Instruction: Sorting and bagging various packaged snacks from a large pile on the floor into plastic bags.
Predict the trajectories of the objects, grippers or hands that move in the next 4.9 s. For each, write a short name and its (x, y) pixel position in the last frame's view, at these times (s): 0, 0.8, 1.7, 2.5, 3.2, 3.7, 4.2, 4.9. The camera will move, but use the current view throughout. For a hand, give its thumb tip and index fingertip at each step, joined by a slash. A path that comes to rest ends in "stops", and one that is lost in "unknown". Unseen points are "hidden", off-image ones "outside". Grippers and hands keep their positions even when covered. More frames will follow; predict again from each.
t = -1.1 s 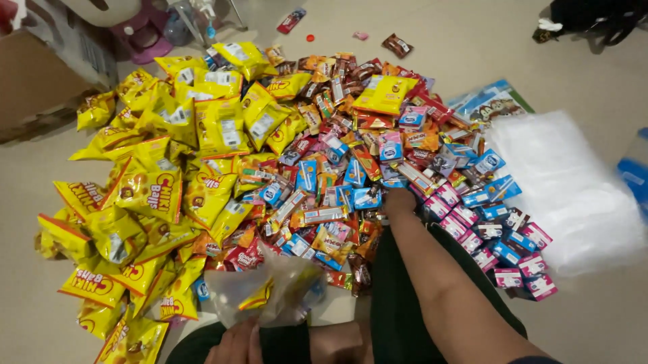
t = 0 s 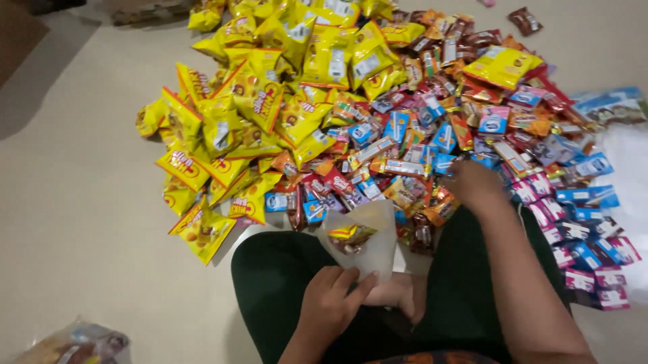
clear plastic bag with snacks: (358, 241) (377, 261) (362, 220) (362, 221) (371, 212) (371, 203) (371, 195) (392, 250)
brown snack packet: (421, 235) hidden (377, 198) (383, 227) hidden hidden hidden hidden
long red snack packet: (551, 91) (551, 91) (551, 91) (551, 91) (551, 91) (549, 90) (584, 83) (405, 281)
left hand: (368, 284)/(374, 274) (374, 314)/(387, 305) (354, 236)/(367, 230) (366, 251)/(376, 245) (358, 256)/(348, 247) unknown
right hand: (439, 181)/(445, 175) (404, 223)/(421, 213) (385, 209)/(387, 184) (391, 234)/(385, 213) (524, 120)/(521, 118) (548, 100)/(574, 103) (577, 97)/(581, 97) (444, 277)/(419, 264)

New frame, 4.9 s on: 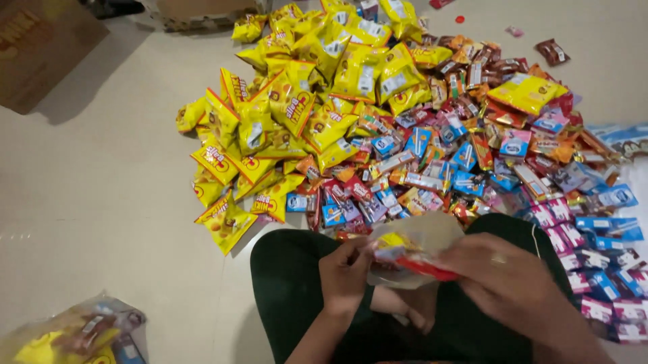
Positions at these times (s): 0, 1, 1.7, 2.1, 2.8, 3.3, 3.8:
clear plastic bag with snacks: (410, 251) (404, 283) (396, 278) (387, 266) (403, 272) (386, 273) (386, 268)
long red snack packet: (425, 268) (390, 282) (412, 281) (408, 268) (403, 275) hidden hidden
orange and gold snack bar: hidden (458, 213) (458, 213) (447, 222) (434, 233) (392, 264) (389, 286)
left hand: (373, 245)/(372, 240) (377, 275)/(375, 272) (341, 262)/(340, 255) (336, 240)/(330, 229) (352, 273)/(356, 259) (351, 254)/(344, 225) (351, 253)/(344, 225)
right hand: (461, 272)/(438, 257) (406, 294)/(402, 283) (488, 239)/(479, 229) (442, 220)/(444, 216) (452, 243)/(439, 239) (402, 299)/(404, 261) (406, 317)/(401, 285)

